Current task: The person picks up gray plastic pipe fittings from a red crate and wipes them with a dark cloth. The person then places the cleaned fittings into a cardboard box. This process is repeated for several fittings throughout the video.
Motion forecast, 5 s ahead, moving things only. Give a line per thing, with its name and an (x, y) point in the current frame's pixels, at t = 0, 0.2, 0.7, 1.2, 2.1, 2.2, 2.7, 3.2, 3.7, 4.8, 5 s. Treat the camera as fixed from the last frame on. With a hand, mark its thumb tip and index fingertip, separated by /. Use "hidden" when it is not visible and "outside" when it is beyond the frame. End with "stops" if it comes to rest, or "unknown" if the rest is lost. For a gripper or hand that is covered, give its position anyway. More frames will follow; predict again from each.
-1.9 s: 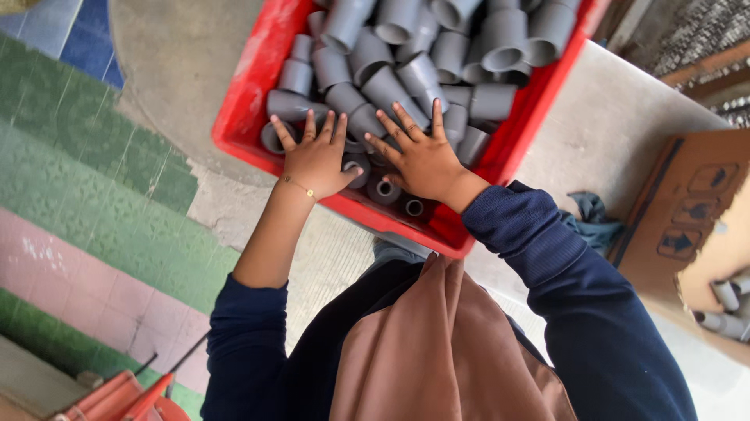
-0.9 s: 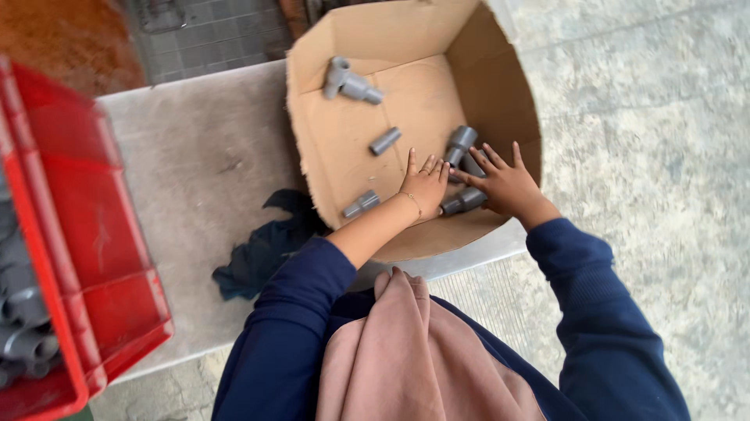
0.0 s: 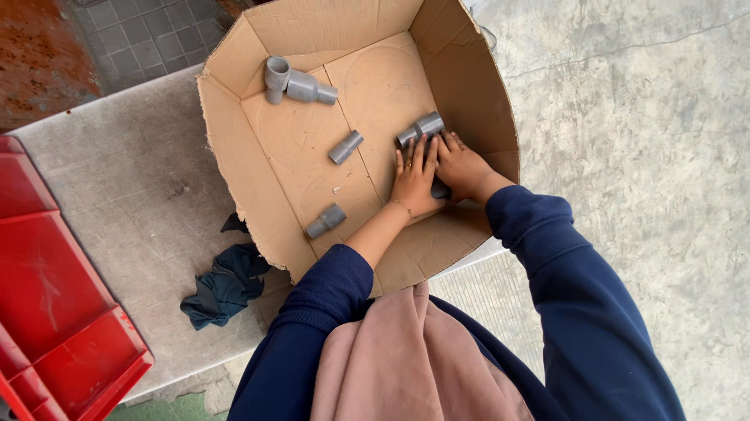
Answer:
dark blue cloth: (225, 284) (225, 284) (225, 284) (227, 270) (226, 268) (232, 263) (224, 268) (234, 256) (232, 259) (225, 266) (213, 274)
large gray pipe reducer: (439, 178) (432, 171) (301, 226) (112, 364) (158, 322) (164, 324) (162, 330) (162, 329) (156, 330) (149, 339) (157, 332)
left hand: (443, 201)/(435, 138) (437, 193)/(439, 132) (318, 257)/(274, 196) (154, 373)/(50, 372) (193, 342)/(124, 319) (193, 344)/(126, 319) (192, 349)/(131, 319) (188, 350)/(126, 322) (182, 351)/(118, 320) (181, 360)/(111, 336) (182, 350)/(121, 322)
right hand: (451, 192)/(432, 147) (444, 198)/(425, 143) (333, 267)/(272, 208) (202, 346)/(157, 325) (180, 339)/(166, 332) (188, 328)/(179, 321) (154, 325)/(138, 311) (166, 308)/(161, 294) (188, 319)/(174, 310) (181, 327)/(165, 322) (149, 343)/(131, 330)

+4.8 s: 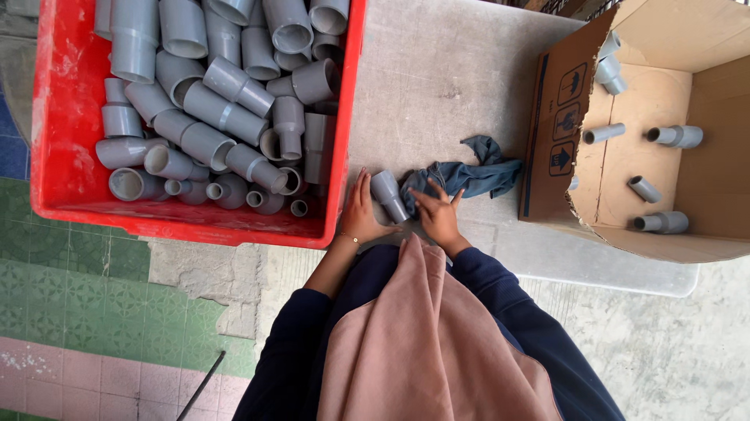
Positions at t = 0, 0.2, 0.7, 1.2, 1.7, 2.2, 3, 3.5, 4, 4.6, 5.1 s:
left hand: (399, 230)/(370, 174) (395, 224)/(376, 169) (391, 228)/(373, 173) (391, 227)/(365, 169) (393, 227)/(370, 169) (403, 228)/(377, 170) (402, 226)/(376, 169) (404, 225)/(383, 169) (400, 228)/(387, 169) (397, 226)/(377, 172) (398, 234)/(369, 174)
right hand: (416, 202)/(408, 190) (392, 199)/(385, 180) (402, 185)/(398, 172) (410, 208)/(404, 193) (404, 217)/(393, 201) (408, 187)/(404, 173) (410, 196)/(408, 172) (398, 198)/(389, 180) (404, 219)/(392, 206) (418, 210)/(410, 194) (414, 206)/(409, 187)

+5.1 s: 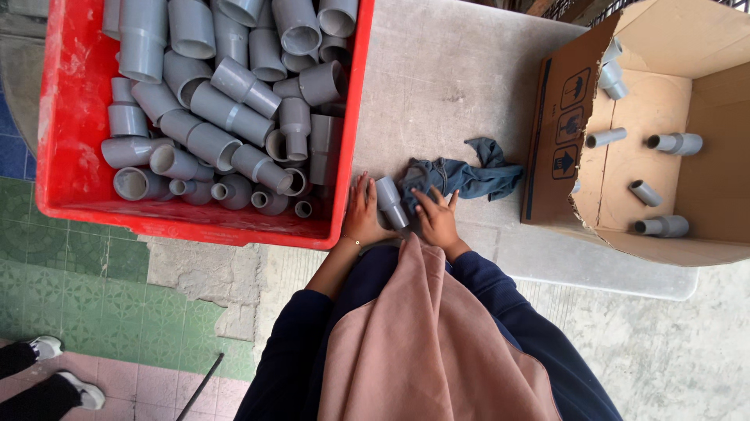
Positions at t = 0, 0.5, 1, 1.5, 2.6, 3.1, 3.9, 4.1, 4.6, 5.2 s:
large gray pipe reducer: (391, 202) (392, 200) (392, 198) (393, 205) (409, 200) (217, 188) (232, 187) (224, 194) stops
left hand: (400, 235)/(373, 175) (399, 226)/(384, 174) (399, 231)/(379, 175) (399, 244)/(376, 179) (427, 229)/(361, 199) (208, 238)/(126, 176) (229, 226)/(180, 169) (302, 224)/(253, 156) (579, 229)/(603, 184) (630, 130)/(619, 77)
right hand: (417, 207)/(411, 188) (398, 206)/(392, 182) (407, 230)/(405, 203) (407, 229)/(408, 196) (428, 232)/(414, 176) (225, 210)/(208, 174) (259, 200)/(251, 167) (321, 197)/(317, 167) (589, 206)/(599, 175) (670, 129)/(654, 93)

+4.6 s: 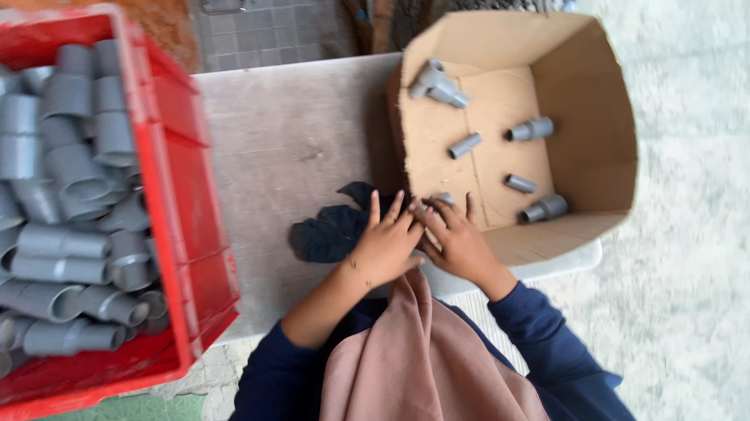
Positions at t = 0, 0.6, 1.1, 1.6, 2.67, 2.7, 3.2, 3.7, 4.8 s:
dark blue cloth: (333, 229) (333, 229) (333, 229) (333, 229) (338, 228) (340, 226) (351, 228) (341, 228) (343, 233)
small gray pipe reducer: (445, 91) (452, 95) (453, 124) (472, 156) (283, 275) (285, 275) (311, 261) stops
left hand: (420, 262)/(427, 215) (471, 133)/(441, 90) (461, 144)/(451, 97) (464, 183)/(474, 117) (295, 305)/(263, 263) (297, 305)/(266, 262) (317, 287)/(288, 252) (319, 285)/(275, 249) (314, 284)/(280, 252)
right hand: (419, 240)/(413, 212) (503, 122)/(474, 96) (462, 134)/(458, 92) (477, 164)/(475, 115) (309, 269)/(283, 255) (311, 266)/(288, 257) (318, 259)/(310, 244) (304, 257)/(290, 241) (325, 274)/(309, 265)

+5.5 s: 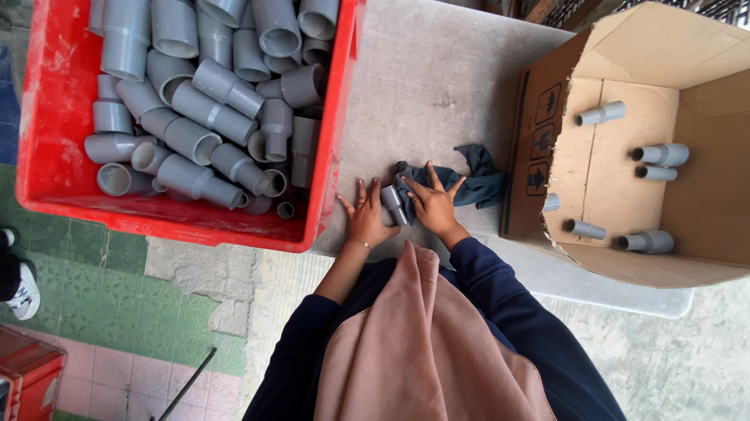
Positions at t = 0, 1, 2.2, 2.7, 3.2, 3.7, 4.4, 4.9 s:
right hand: (408, 193)/(401, 177) (408, 192)/(407, 180) (418, 211)/(409, 201) (403, 204)/(395, 189) (404, 226)/(389, 217) (411, 221)/(399, 209) (410, 213)/(405, 200) (405, 221)/(391, 213)

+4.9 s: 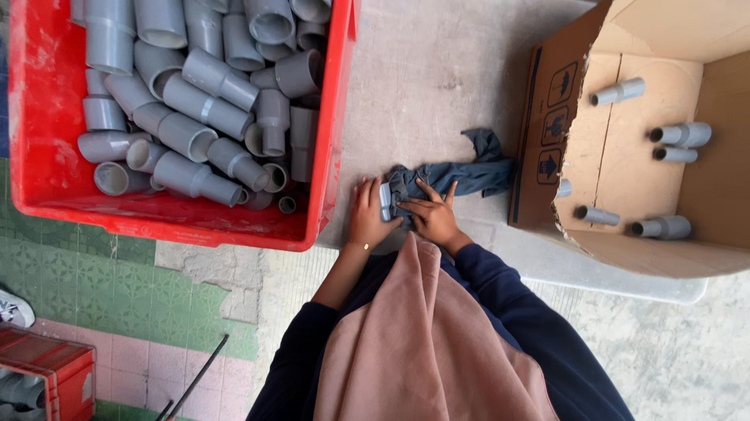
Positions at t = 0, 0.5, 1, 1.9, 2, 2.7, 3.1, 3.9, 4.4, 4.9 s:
dark blue cloth: (454, 177) (454, 178) (455, 179) (459, 178) (456, 179) (458, 178) (452, 179) (431, 162) stops
small gray pipe reducer: (388, 201) (383, 204) (382, 205) (388, 203) (391, 212) (386, 200) (384, 202) (215, 169) (240, 160) (239, 159)
left hand: (400, 222)/(380, 177) (392, 228)/(372, 183) (390, 230)/(367, 182) (399, 235)/(378, 181) (399, 228)/(387, 180) (388, 229)/(370, 180) (390, 230)/(370, 181) (242, 201)/(175, 141) (256, 195)/(224, 136) (257, 202)/(221, 137)
right hand: (412, 212)/(397, 204) (407, 219)/(397, 212) (418, 209)/(406, 198) (423, 200)/(414, 186) (415, 209)/(404, 197) (419, 204)/(406, 193) (411, 214)/(401, 188) (249, 195)/(183, 133) (268, 184)/(212, 127) (266, 183)/(214, 120)

